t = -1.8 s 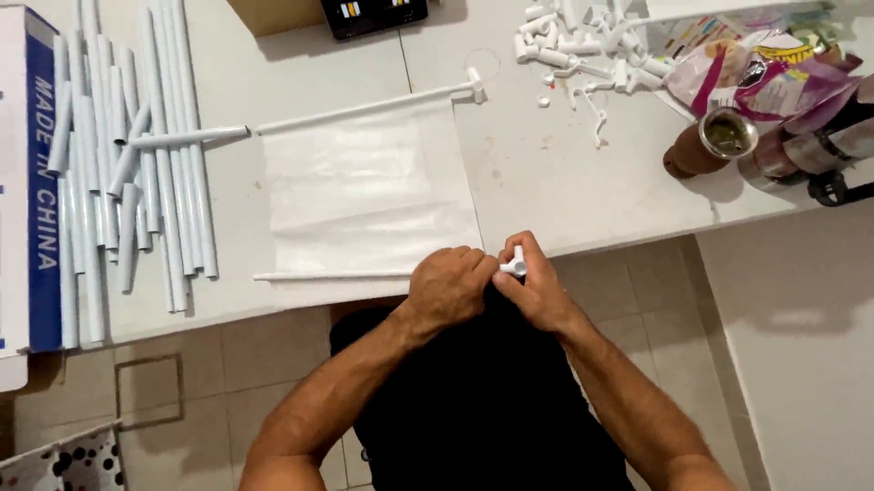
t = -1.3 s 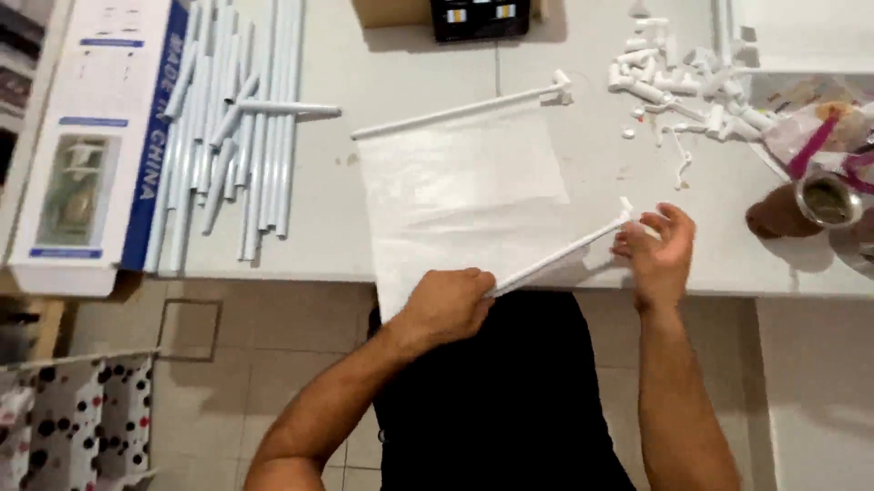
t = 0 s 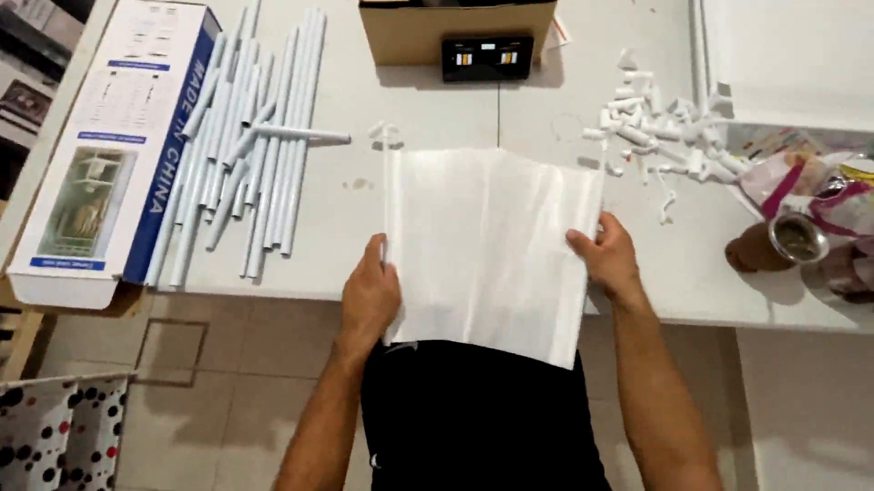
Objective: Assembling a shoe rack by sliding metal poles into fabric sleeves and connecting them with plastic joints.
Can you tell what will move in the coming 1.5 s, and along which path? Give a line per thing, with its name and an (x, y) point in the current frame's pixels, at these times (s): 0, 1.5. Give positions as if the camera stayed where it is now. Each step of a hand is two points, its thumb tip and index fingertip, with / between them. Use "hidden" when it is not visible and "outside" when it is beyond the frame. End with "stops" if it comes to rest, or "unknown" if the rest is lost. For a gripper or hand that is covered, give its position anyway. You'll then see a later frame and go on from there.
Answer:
white fabric shelf panel with side poles: (489, 252) (442, 211)
white plastic corner connector: (598, 135) (519, 108)
left hand: (387, 269)/(382, 237) (335, 270)/(326, 246)
right hand: (566, 232)/(583, 215) (419, 391)/(441, 343)

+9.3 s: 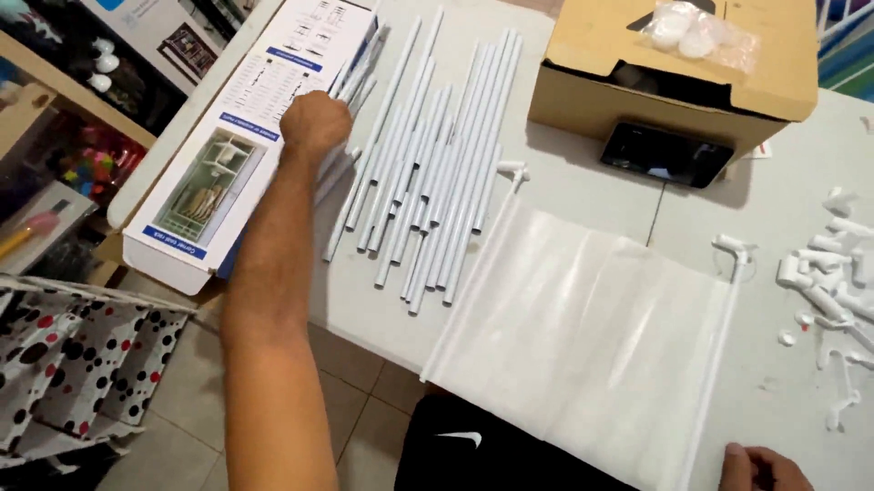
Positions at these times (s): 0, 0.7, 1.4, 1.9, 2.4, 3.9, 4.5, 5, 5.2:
white fabric shelf panel with side poles: (580, 348) (580, 348) (580, 348) (572, 339) (581, 354) (581, 372) (581, 372) (592, 354) (586, 346)
long white metal pole: (352, 79) (623, 389) outside outside outside (797, 426) (843, 405) (693, 275) (660, 254)
long white metal pole: (344, 75) (618, 398) outside outside outside (787, 420) (797, 416) (841, 407) (841, 407)
left hand: (336, 103)/(324, 114) outside (537, 475)/(539, 460) (442, 371)/(434, 343) (445, 385)/(443, 350) outside (504, 209)/(503, 191) (520, 182)/(524, 168) (531, 181)/(535, 168)
right hand: (736, 447)/(743, 454) outside/(627, 453) outside outside outside (757, 446)/(763, 442) (816, 438)/(827, 451) (695, 282)/(699, 275) (664, 257)/(659, 252)

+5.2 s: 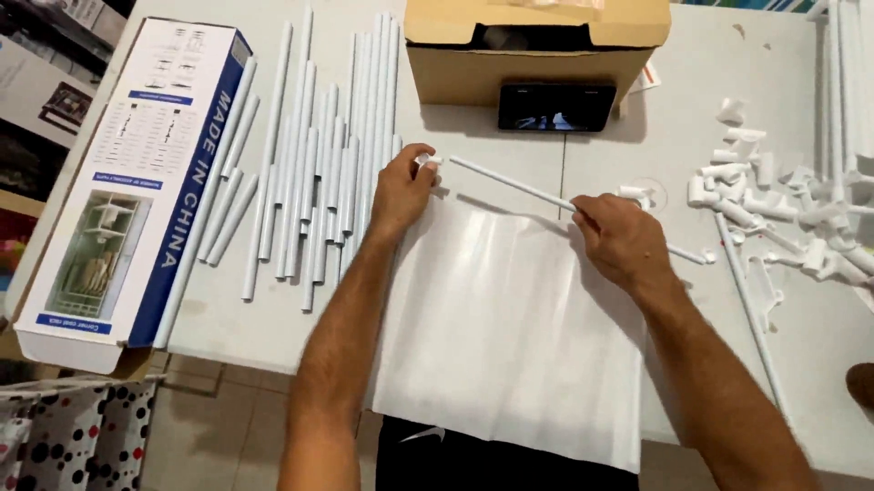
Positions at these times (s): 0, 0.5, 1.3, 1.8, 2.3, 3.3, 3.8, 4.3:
white plastic corner connector: (638, 195) (639, 195) (642, 194) (642, 205) (660, 204) (668, 192) (679, 202) (678, 208)
long white metal pole: (574, 209) (577, 191) (554, 184) (523, 185) (529, 187) (530, 178) (542, 182) (541, 184)
left hand: (431, 167)/(434, 152) (439, 172)/(450, 162) (465, 164)/(464, 142) (604, 201)/(601, 207) (609, 201)/(609, 209) (615, 182)/(605, 188) (621, 190)/(614, 198) (613, 193)/(625, 199)
right hand: (576, 211)/(573, 207) (582, 190)/(576, 195) (658, 194)/(664, 174) (651, 209)/(645, 201) (673, 199)/(653, 192) (686, 190)/(669, 192) (709, 187)/(669, 203) (707, 189)/(674, 217)

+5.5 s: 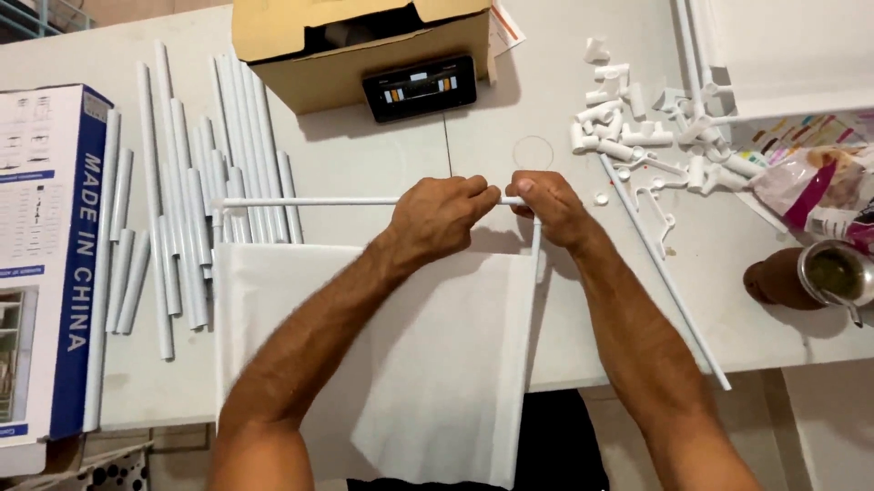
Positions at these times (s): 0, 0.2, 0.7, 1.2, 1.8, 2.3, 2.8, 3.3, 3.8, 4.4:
white fabric shelf panel with side poles: (382, 357) (365, 362) (244, 299) (340, 193) (476, 218) (469, 209) (465, 202) (464, 204) (473, 323) (451, 306)
white plastic corner connector: (522, 200) (516, 203) (476, 307) (431, 422) (320, 375) (327, 359) (337, 359) (339, 373) (342, 449) (337, 433)
long white metal pole: (371, 202) (361, 196) (359, 139) (596, 295) (457, 362) (462, 338) (465, 335) (472, 349) (491, 445) (471, 432)
left hand: (462, 203)/(482, 208) (458, 204)/(477, 210) (460, 388)/(504, 364) (326, 423)/(322, 379) (307, 347)/(303, 328) (315, 350)/(308, 333) (325, 353)/(320, 340) (326, 368)/(329, 362) (323, 422)/(314, 448) (230, 403)/(228, 387)
right hand: (520, 180)/(519, 209) (512, 182)/(514, 215) (515, 217)/(525, 247) (420, 454)/(418, 431) (641, 319)/(659, 278) (611, 273)/(609, 266) (602, 272)/(602, 273) (610, 279)/(619, 289) (622, 358)/(624, 341) (631, 330)/(635, 318)

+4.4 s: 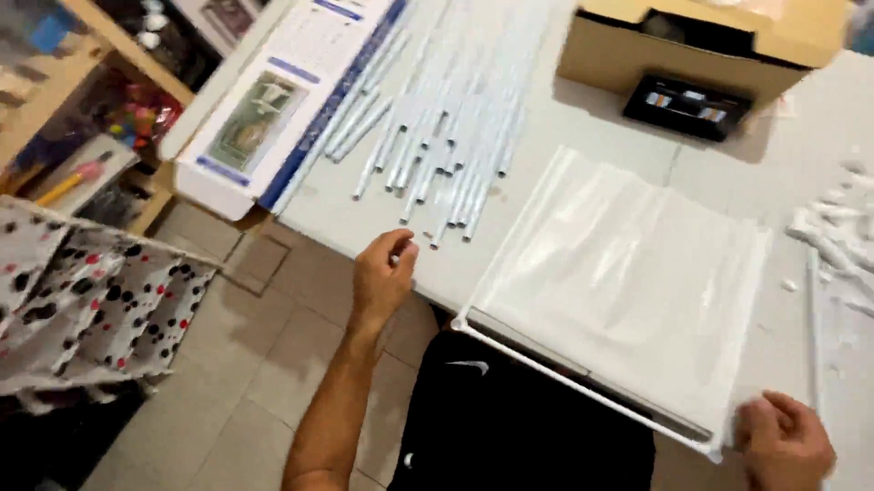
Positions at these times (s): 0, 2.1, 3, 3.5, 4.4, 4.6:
white fabric shelf panel with side poles: (621, 284) (621, 284) (623, 327) (619, 321) (503, 349) (505, 349)
white plastic corner connector: (460, 323) (460, 323) (447, 336) (443, 281) (435, 190) (436, 190)
long white metal pole: (587, 389) (587, 389) (556, 431) (482, 406) (403, 275) (403, 277)
white plastic corner connector: hidden outside (780, 425) outside (695, 393) (698, 346)
left hand: (411, 247)/(413, 235) (436, 279)/(430, 275) (500, 273)/(494, 252) (568, 171)/(562, 179) (587, 253)/(571, 246) (607, 268)/(585, 251)
right hand: (757, 400)/(763, 394) outside (734, 416)/(761, 426) (612, 477)/(607, 452) (670, 400)/(693, 385) (686, 351)/(697, 336)

